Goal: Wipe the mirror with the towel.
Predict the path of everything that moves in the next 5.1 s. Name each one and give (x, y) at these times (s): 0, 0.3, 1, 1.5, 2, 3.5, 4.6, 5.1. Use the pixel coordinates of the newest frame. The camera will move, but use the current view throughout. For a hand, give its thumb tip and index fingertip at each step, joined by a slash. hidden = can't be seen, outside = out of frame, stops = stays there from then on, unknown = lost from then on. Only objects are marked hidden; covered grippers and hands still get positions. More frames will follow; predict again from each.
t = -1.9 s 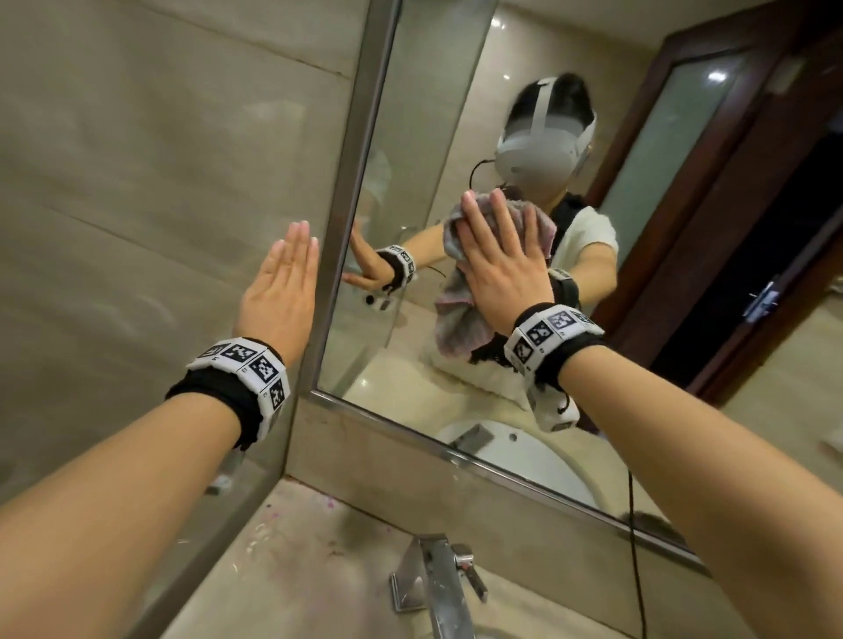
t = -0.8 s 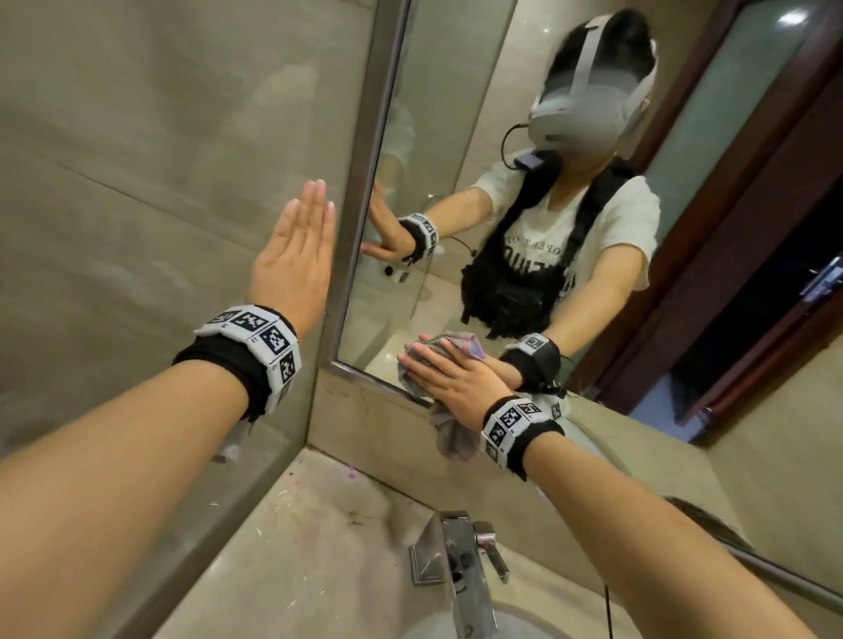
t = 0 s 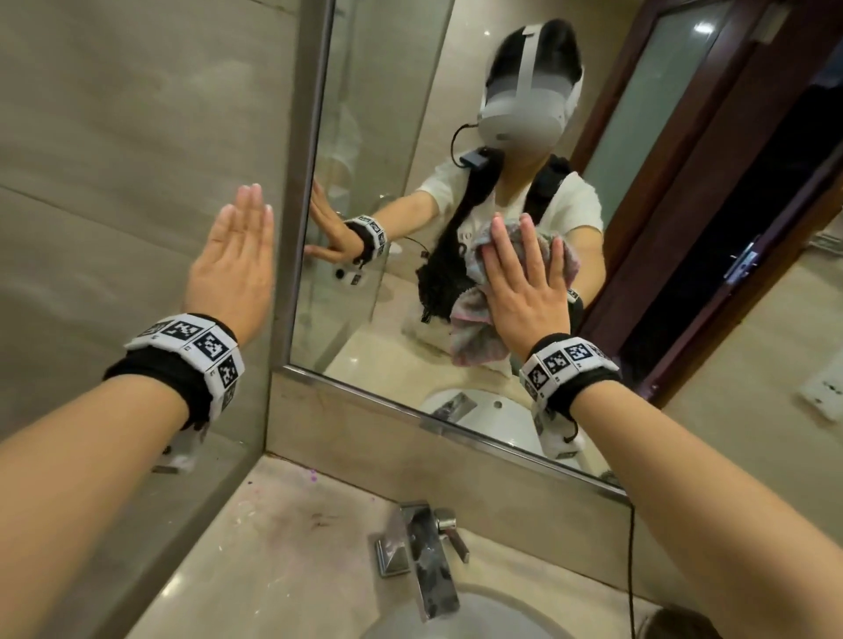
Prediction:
pastel pink and blue towel: (503, 283) (479, 348) (413, 391) (333, 366) (379, 309) outside (572, 444) (764, 521)
left hand: (251, 255)/(267, 196) (254, 255)/(266, 195) (255, 254)/(269, 196) (252, 251)/(269, 205) (254, 254)/(271, 198) outside (482, 375)/(488, 314) (677, 460)/(699, 400)
right hand: (471, 285)/(484, 238) (451, 350)/(459, 305) (390, 419)/(380, 369) (338, 419)/(307, 372) (350, 331)/(344, 274) outside (555, 504)/(538, 436) (740, 536)/(783, 477)

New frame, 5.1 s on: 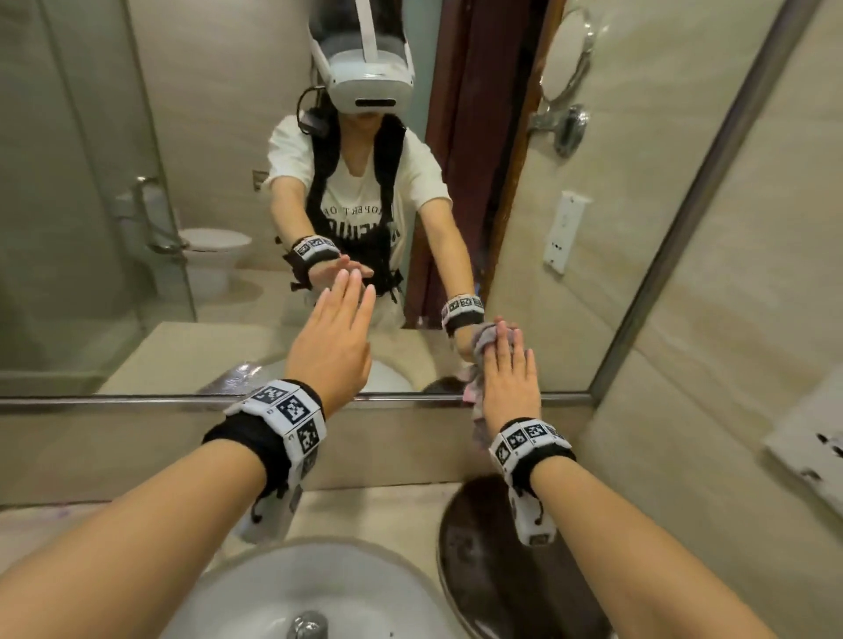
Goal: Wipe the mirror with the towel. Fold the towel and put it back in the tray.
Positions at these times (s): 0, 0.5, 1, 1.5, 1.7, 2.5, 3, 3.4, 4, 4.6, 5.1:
pastel pink and blue towel: (490, 375) (535, 377) (575, 449) (639, 632) outside outside outside (482, 638) outside outside outside
left hand: (364, 348)/(367, 286) (426, 361)/(431, 301) (516, 512)/(491, 387) outside/(566, 602) (539, 580)/(567, 613) (621, 531)/(672, 548) (491, 526)/(510, 505) (494, 490)/(511, 480) (521, 508)/(527, 491) (499, 507)/(513, 500) outside
right hand: (479, 396)/(494, 333) (562, 360)/(567, 321) (616, 394)/(624, 353) (695, 517)/(685, 496) (733, 550)/(730, 544) (619, 628)/(591, 551) (557, 624)/(561, 620) (520, 619)/(534, 613) outside/(564, 625) outside outside

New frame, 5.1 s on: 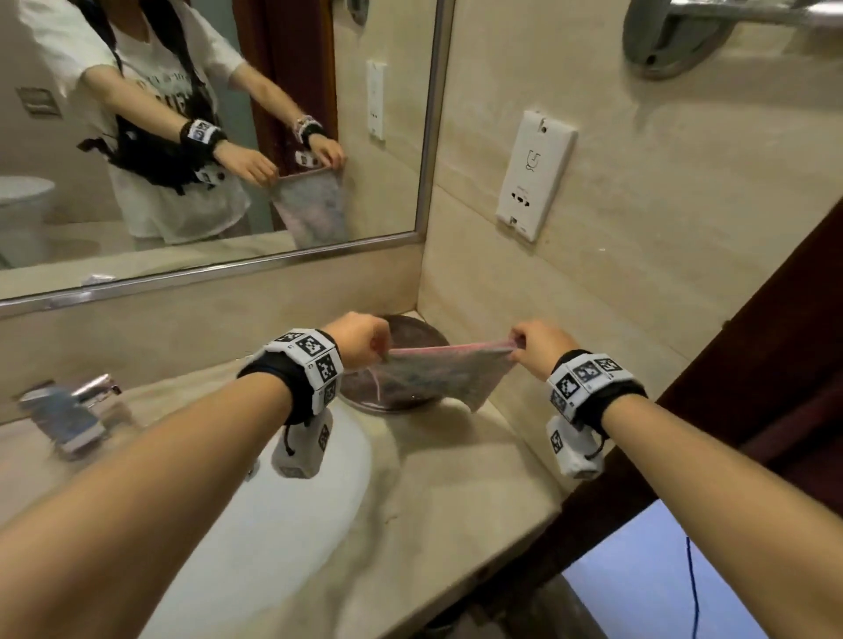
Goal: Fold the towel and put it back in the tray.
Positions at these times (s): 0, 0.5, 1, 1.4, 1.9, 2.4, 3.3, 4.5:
pastel pink and blue towel: (441, 373) (445, 486) (444, 474) (443, 464) (446, 461) (440, 456) (431, 452) (393, 465)
left hand: (377, 356)/(385, 351) (371, 528)/(380, 515) (383, 442)/(388, 441) (384, 420)/(386, 423) (407, 420)/(401, 414) (510, 490)/(500, 477) (475, 473)/(476, 472) (369, 486)/(367, 481)
right hand: (512, 352)/(511, 353) (521, 559)/(529, 547) (515, 457)/(506, 461) (508, 435)/(499, 438) (515, 444)/(512, 445) (532, 488)/(521, 489) (488, 432)/(503, 457) (373, 424)/(376, 433)

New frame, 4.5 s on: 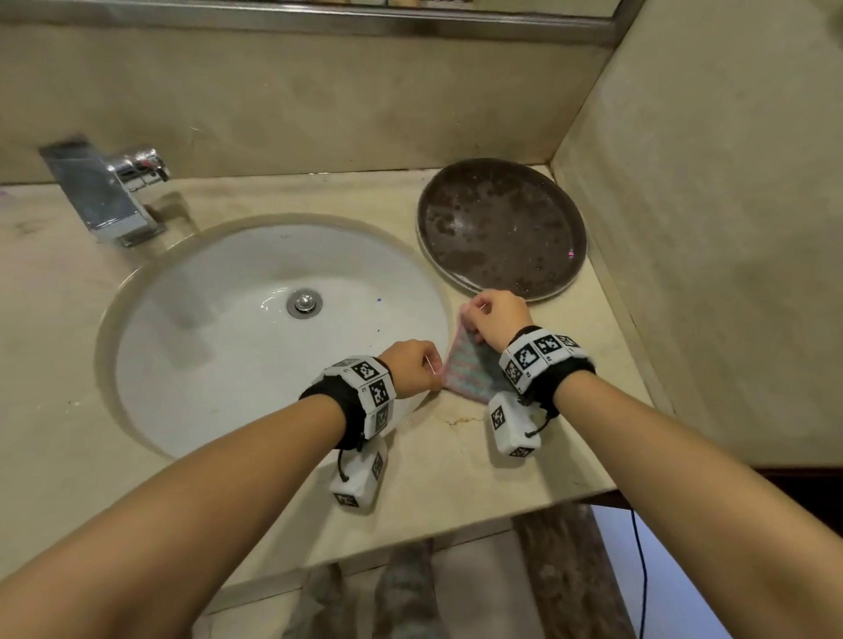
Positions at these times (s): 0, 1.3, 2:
pastel pink and blue towel: (474, 362) (495, 251) (516, 184)
left hand: (441, 378)/(438, 369) (455, 206)/(474, 264) (490, 193)/(499, 171)
right hand: (461, 306)/(462, 317) (516, 218)/(522, 208) (539, 190)/(538, 175)

